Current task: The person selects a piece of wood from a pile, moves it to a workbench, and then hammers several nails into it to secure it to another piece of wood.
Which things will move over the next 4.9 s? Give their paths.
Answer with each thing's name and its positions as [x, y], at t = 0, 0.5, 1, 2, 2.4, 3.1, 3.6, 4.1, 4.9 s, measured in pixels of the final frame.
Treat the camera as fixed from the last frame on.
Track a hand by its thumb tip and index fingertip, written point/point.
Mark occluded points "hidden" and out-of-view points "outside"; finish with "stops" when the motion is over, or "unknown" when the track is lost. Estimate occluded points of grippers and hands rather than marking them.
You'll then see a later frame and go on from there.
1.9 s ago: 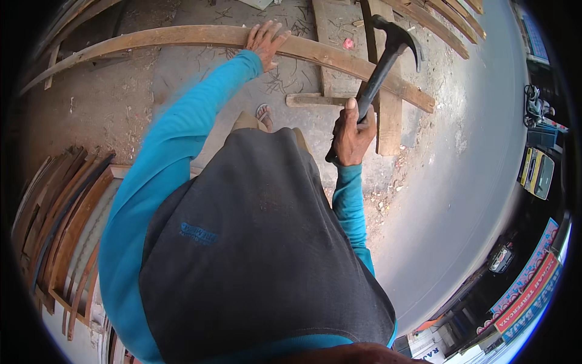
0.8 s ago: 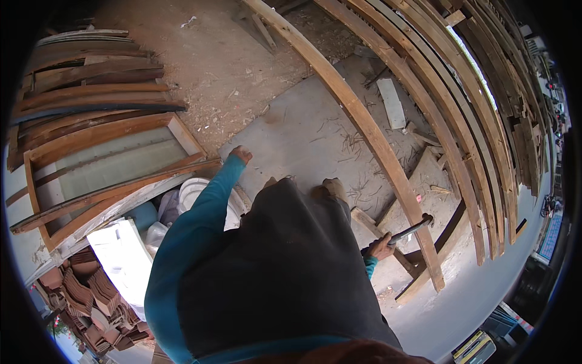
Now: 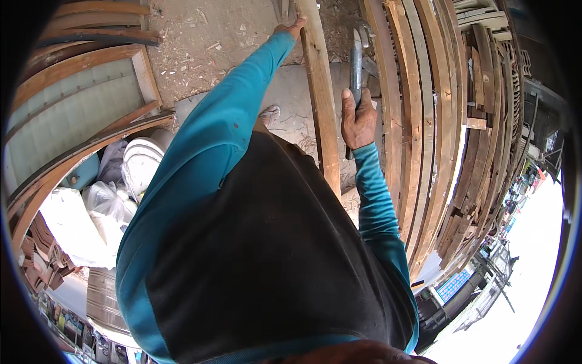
claw hammer: [356, 77] [406, 111] [400, 113] [341, 155] [306, 131] [293, 135] [324, 123] [316, 124] [327, 81]
long wooden plank: [316, 59] [319, 61] [316, 62] [297, 50] [297, 50] [304, 38] [302, 29] [298, 63] [311, 32]
left hand: [306, 20]/[296, 31] [318, 25]/[310, 30] [310, 27]/[300, 31] outside/[274, 18] outside outside outside outside outside
right hand: [346, 94]/[351, 102] [366, 98]/[366, 99] [364, 106]/[366, 98] [335, 167]/[336, 175] [298, 147]/[299, 156] [278, 144]/[276, 152] [308, 125]/[300, 137] [299, 129]/[305, 136] [314, 89]/[315, 100]

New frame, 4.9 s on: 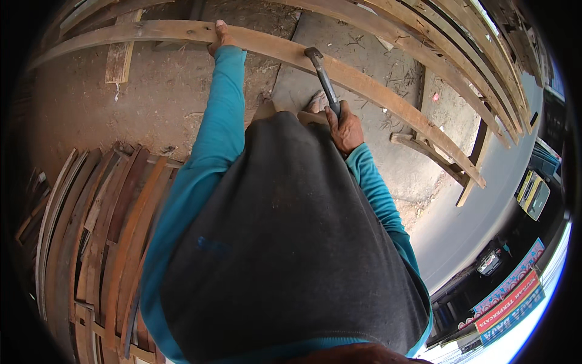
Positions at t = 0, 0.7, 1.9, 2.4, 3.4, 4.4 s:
claw hammer: [327, 88] [345, 63] [372, 107] [387, 121] [377, 97] [498, 128]
long wooden plank: [259, 43] [271, 36] [262, 46] [249, 60] [274, 53] [273, 54]
left hand: [222, 22]/[219, 34] [226, 17]/[222, 31] [241, 28]/[222, 40] [229, 44]/[218, 60] [239, 38]/[246, 39] [241, 37]/[248, 37]
right hand: [330, 109]/[339, 108] [342, 87]/[349, 94] [364, 123]/[366, 137] [379, 130]/[374, 136] [373, 120]/[379, 125] [462, 111]/[448, 102]

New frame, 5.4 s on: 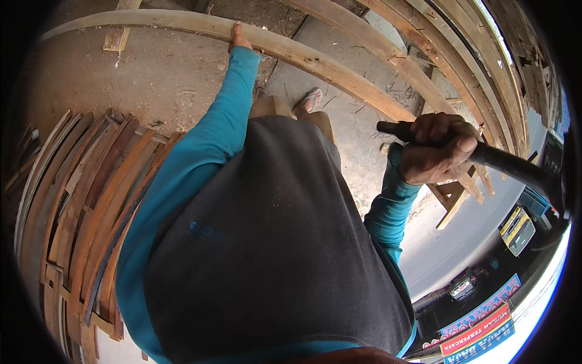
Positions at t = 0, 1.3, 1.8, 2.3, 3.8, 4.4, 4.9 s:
claw hammer: [491, 157] [330, 106] [328, 103] [319, 104] [201, 61] [207, 60] [196, 58]
long wooden plank: [268, 42] [269, 43] [259, 39] [229, 34] [214, 33] [217, 28] [224, 25]
left hand: [237, 21]/[245, 21] [242, 25]/[250, 27] [201, 48]/[197, 51] [170, 38]/[181, 6] [178, 33]/[182, 18] [180, 32]/[189, 16] [184, 31]/[195, 11]
right hand: [457, 130]/[438, 126] [321, 124]/[331, 132] [318, 120]/[328, 127] [301, 115]/[307, 129] [193, 86]/[209, 94] [192, 88]/[205, 98] [185, 87]/[195, 92]

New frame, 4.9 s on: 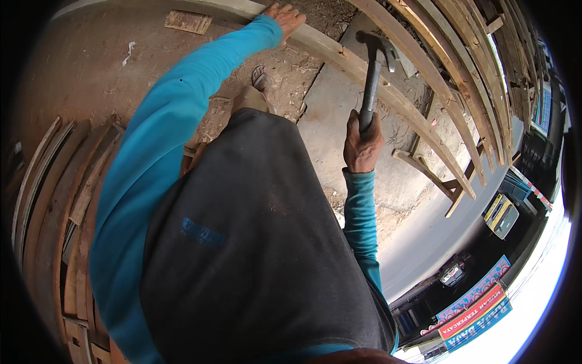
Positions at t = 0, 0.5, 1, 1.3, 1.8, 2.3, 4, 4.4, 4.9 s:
claw hammer: [371, 89] [379, 90] [368, 82] [444, 167] [489, 208] [496, 181] [251, 151] [212, 150] [185, 131]
long wooden plank: [314, 41] [317, 39] [320, 42] [321, 41] [320, 41] [319, 40] [271, 47] [264, 46] [249, 20]
left hand: [276, 37]/[296, 18] [279, 38]/[300, 18] [281, 33]/[301, 13] [278, 41]/[298, 17] [279, 36]/[296, 17] [275, 39]/[295, 15] [104, 19]/outside [108, 24]/[115, 4] [115, 15]/outside
right hand: [355, 114]/[362, 121] [357, 118]/[364, 126] [359, 110]/[369, 116] [393, 124]/[393, 126] [443, 142]/[441, 140] [453, 127]/[442, 144] [239, 159]/[237, 171] [200, 157]/[204, 167] [171, 132]/[174, 144]

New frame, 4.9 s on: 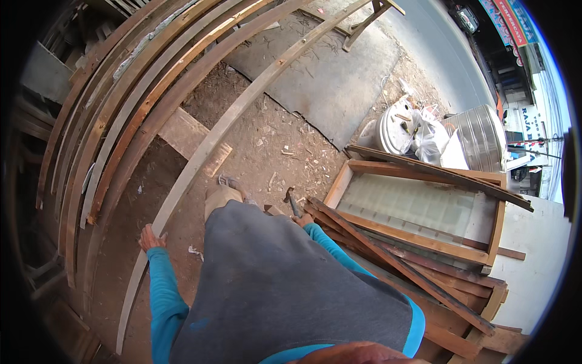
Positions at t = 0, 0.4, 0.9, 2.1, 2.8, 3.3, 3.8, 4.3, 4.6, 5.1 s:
claw hammer: [295, 206] [311, 183] [328, 157] [379, 49] outside [387, 4] [383, 21] [386, 28] outside outside
long wooden plank: [223, 127] [233, 118] [287, 67] [323, 39] stops
left hand: [163, 237]/[149, 226] [160, 226]/[146, 217] [283, 52]/[277, 41] [332, 42]/[320, 33] [335, 43]/[325, 35] [333, 42]/[323, 34] [332, 40]/[321, 30] [332, 40]/[322, 31] [330, 43]/[319, 33] [335, 46]/[324, 35]
right hand: [291, 217]/[301, 221] [302, 222]/[308, 226] [324, 166]/[329, 176] [380, 54]/[382, 60] outside/[404, 3] [391, 12]/[393, 16] [387, 27]/[390, 30] [389, 34]/[391, 36] outside [396, 9]/[396, 12]

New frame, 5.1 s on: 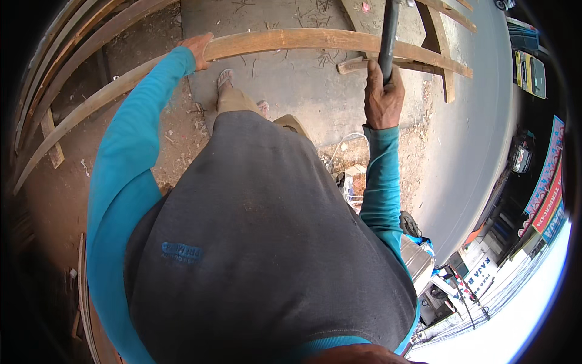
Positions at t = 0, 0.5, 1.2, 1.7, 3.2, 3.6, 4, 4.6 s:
claw hammer: [388, 36] [349, 68] [390, 47] [333, 87] [318, 82] [312, 67] [329, 46] [309, 33]
long wooden plank: [202, 52] [201, 52] [198, 54] [197, 57] [176, 49] [167, 45] [171, 41] [173, 41]
left hand: [206, 70]/[210, 43] [207, 63]/[212, 38] [207, 75]/[209, 51] [206, 67]/[211, 42] [186, 45]/[200, 46] [188, 32]/[183, 34] [190, 25]/[178, 33] [189, 30]/[178, 36]
right hand: [370, 64]/[375, 72] [342, 88]/[349, 99] [370, 73]/[376, 81] [323, 104]/[329, 113] [300, 103]/[309, 111] [302, 87]/[314, 97] [324, 67]/[336, 74] [310, 57]/[324, 66]

